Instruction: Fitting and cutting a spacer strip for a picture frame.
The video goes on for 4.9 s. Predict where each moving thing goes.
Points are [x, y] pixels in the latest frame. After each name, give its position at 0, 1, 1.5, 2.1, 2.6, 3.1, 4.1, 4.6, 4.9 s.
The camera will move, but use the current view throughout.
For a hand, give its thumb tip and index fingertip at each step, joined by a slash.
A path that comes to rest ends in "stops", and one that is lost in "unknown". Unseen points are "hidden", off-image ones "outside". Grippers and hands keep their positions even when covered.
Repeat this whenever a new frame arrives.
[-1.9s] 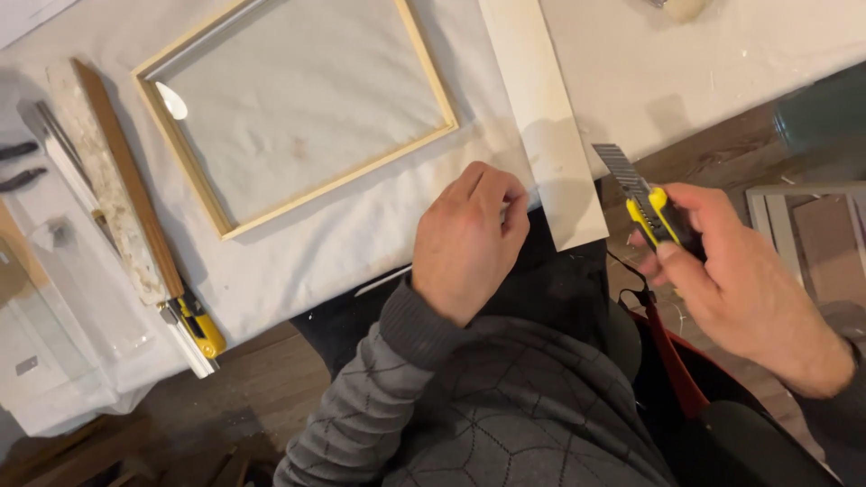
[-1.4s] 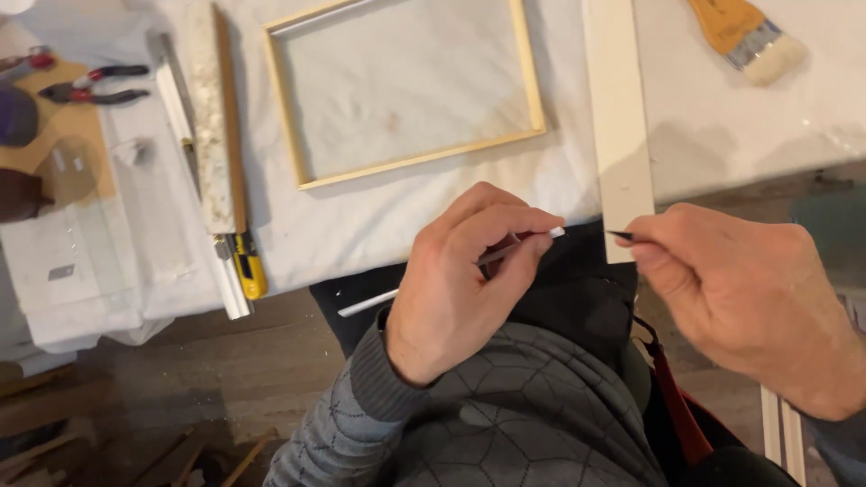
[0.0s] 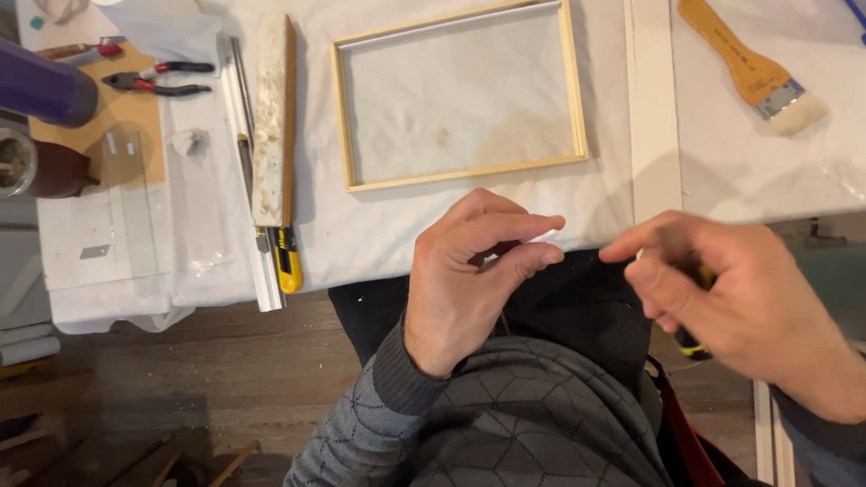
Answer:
yellow and black utility knife with extended blade: [700, 287] [673, 248] hidden hidden [531, 299] [530, 305] [538, 312] [546, 316] [545, 308]
thin white spacer strip: [539, 239] [491, 233] [221, 269] [435, 294] [371, 257] [376, 245] [373, 242] [380, 242] [371, 253]
left hand: [554, 255]/[556, 220] [463, 221]/[461, 211] [120, 234]/[126, 234] [514, 290]/[512, 268] [501, 301]/[493, 277] [504, 309]/[496, 287] [507, 314]/[497, 292] [514, 317]/[507, 302] [510, 316]/[500, 293]
right hand: [630, 269]/[618, 259] [630, 239]/[626, 242] unknown

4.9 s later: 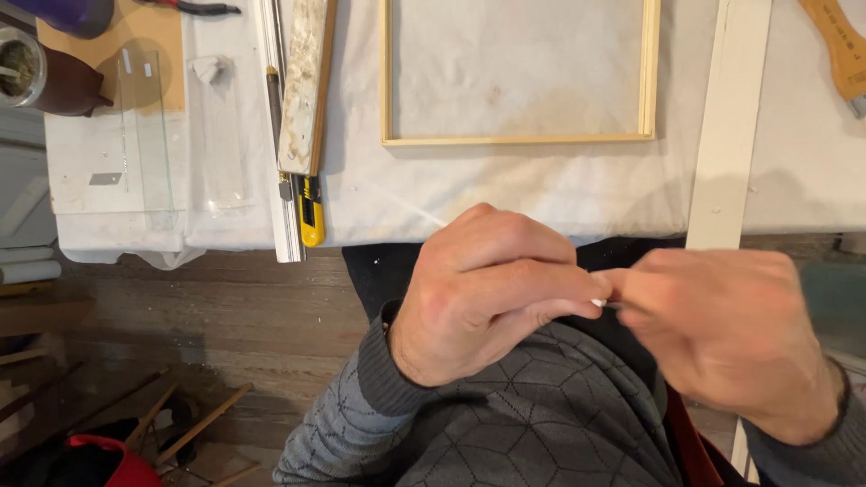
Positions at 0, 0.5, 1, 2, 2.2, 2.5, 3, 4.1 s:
yellow and black utility knife with extended blade: [617, 306] [603, 370] [640, 267] [642, 268] [642, 270] [642, 274] [648, 275] [648, 281]
thin white spacer strip: [444, 223] [511, 241] [536, 236] [538, 234] [540, 237] [545, 240] [554, 243] [492, 230]
left hand: [592, 311]/[592, 285] [547, 240]/[549, 232] [574, 240]/[573, 243] [576, 241]/[582, 241] [574, 243]/[578, 246] [577, 246]/[584, 247] [582, 250]/[591, 246] [377, 143]/[382, 144]
right hand: [623, 316]/[619, 287] [603, 382]/[579, 360] [652, 299]/[649, 231] [663, 305]/[647, 232] [664, 308]/[647, 233] [661, 312]/[650, 235] [665, 310]/[655, 236] [610, 307]/[603, 299]

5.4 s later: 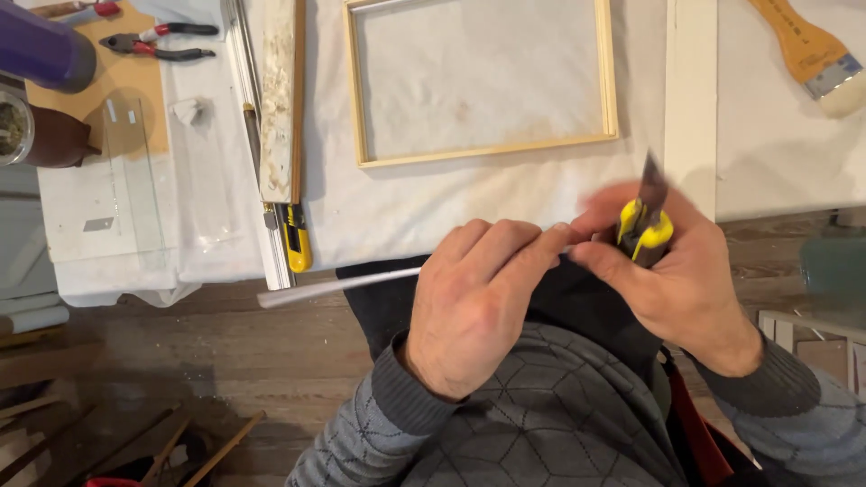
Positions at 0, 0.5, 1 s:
yellow and black utility knife with extended blade: [645, 223] [628, 258] [605, 303]
thin white spacer strip: [411, 272] [566, 268] [447, 221]
left hand: [537, 270]/[561, 225] [564, 280]/[563, 255] [572, 294]/[571, 279]
right hand: [587, 246]/[602, 196] [631, 256]/[627, 226] [620, 279]/[603, 264]

